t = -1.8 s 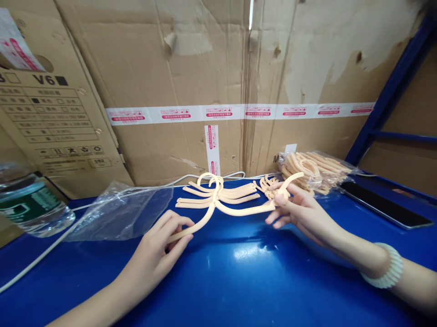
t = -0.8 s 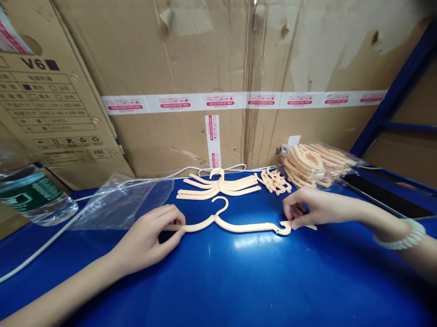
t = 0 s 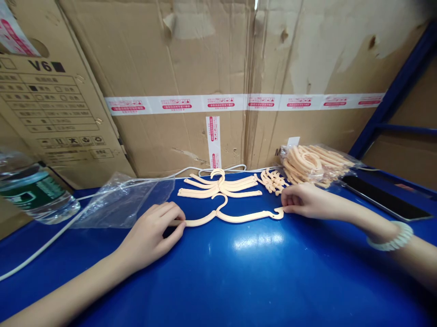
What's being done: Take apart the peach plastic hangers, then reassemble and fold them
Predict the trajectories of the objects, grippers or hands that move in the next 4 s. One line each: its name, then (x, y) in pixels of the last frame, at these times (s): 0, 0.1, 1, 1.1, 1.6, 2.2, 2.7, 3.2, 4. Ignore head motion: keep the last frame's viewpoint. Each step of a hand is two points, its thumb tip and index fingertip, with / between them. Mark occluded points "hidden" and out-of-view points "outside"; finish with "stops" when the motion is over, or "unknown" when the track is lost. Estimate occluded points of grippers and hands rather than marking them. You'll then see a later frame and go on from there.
left hand: (183, 221)/(183, 225) (183, 220)/(184, 223) (176, 225)/(183, 224) (177, 225)/(183, 225) (180, 223)/(182, 225) (179, 223)/(182, 223) (176, 219)/(181, 221) (174, 218)/(181, 221) (177, 222)/(188, 212)
right hand: (282, 209)/(288, 211) (282, 206)/(287, 208) (291, 210)/(293, 207) (291, 209)/(293, 207) (290, 210)/(294, 207) (287, 210)/(294, 208) (283, 196)/(290, 202) (265, 197)/(257, 193) (266, 191)/(272, 193)

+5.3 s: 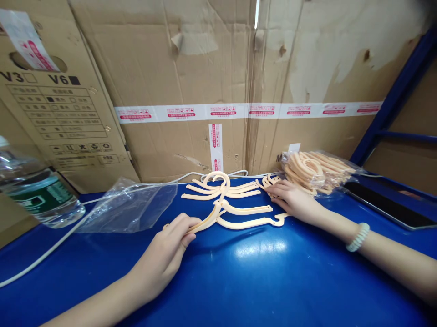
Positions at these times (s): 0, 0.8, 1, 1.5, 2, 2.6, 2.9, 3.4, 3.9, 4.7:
peach plastic hanger: (221, 203) (220, 203) (220, 202) (221, 205) (223, 211) (226, 217) (224, 213) (224, 212) (223, 210) (224, 200)
peach hanger end piece: hidden (274, 186) (270, 183) (288, 190) (281, 195) (278, 196) (278, 196) (278, 195) (280, 195) (286, 189)
right hand: (272, 197)/(262, 192) (289, 181)/(285, 178) (278, 194)/(281, 185) (279, 197)/(285, 200) (277, 206)/(275, 203) (272, 209)/(279, 209) (272, 209)/(278, 213) (273, 206)/(279, 208) (275, 205)/(281, 210) (274, 202)/(283, 201)

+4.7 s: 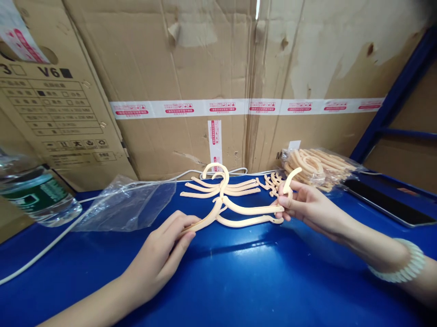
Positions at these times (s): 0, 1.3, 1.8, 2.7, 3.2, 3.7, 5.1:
peach plastic hanger: (223, 198) (216, 218) (216, 215) (221, 216) stops
peach hanger end piece: (287, 186) (280, 217) (283, 212) stops
left hand: (191, 231)/(203, 226) (177, 230)/(180, 235) (175, 235)/(190, 227) (183, 232)/(193, 227) stops
right hand: (275, 200)/(283, 198) (284, 224)/(289, 223) (269, 230)/(258, 209) (267, 222)/(264, 221) (288, 183)/(282, 187) (284, 193)/(276, 197) (283, 193)/(276, 195)

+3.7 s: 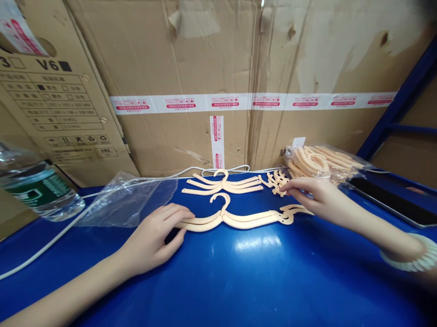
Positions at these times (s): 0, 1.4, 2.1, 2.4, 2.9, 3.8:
right hand: (288, 191)/(280, 194) (287, 191)/(280, 193) (283, 215)/(281, 212) (283, 216)/(283, 213) (283, 214)/(282, 212) (262, 194)/(253, 190)

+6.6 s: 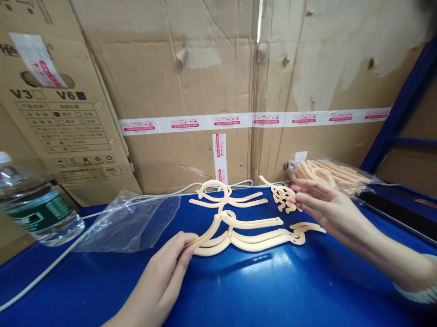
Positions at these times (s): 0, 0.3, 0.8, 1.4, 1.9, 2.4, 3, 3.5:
peach plastic hanger: (220, 216) (217, 215) (225, 224) (232, 234) (221, 211) (232, 237) (233, 233) (237, 226)
peach hanger end piece: (276, 189) (302, 190) (293, 204) (295, 207) (306, 197) (305, 231) (299, 226) (298, 218)
left hand: (196, 249)/(205, 244) (195, 246)/(202, 239) (196, 249)/(205, 244) (194, 254)/(207, 243) (195, 250)/(200, 241) (190, 256)/(191, 263) (187, 254)/(196, 258) (189, 253)/(206, 248)
right hand: (297, 195)/(295, 183) (290, 207)/(290, 203) (285, 219)/(288, 222) (284, 226)/(292, 228) (294, 201)/(286, 205) (310, 232)/(306, 230) (306, 238)/(309, 237) (305, 227)/(310, 227)

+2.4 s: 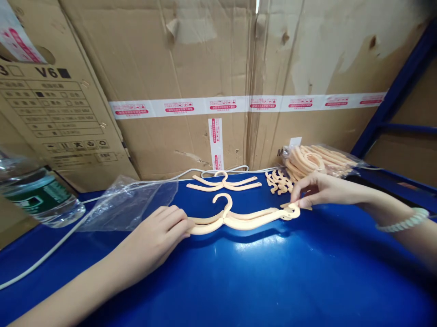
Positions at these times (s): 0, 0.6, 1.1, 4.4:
peach plastic hanger: (226, 213) (227, 211) (230, 205) (228, 205)
peach hanger end piece: (292, 207) (288, 205) (287, 198) hidden
left hand: (188, 230)/(189, 237) (185, 229)/(193, 233) (187, 229)/(203, 225) unknown
right hand: (297, 208)/(293, 207) (293, 214)/(296, 214) (293, 206)/(297, 206) (277, 202)/(273, 203)

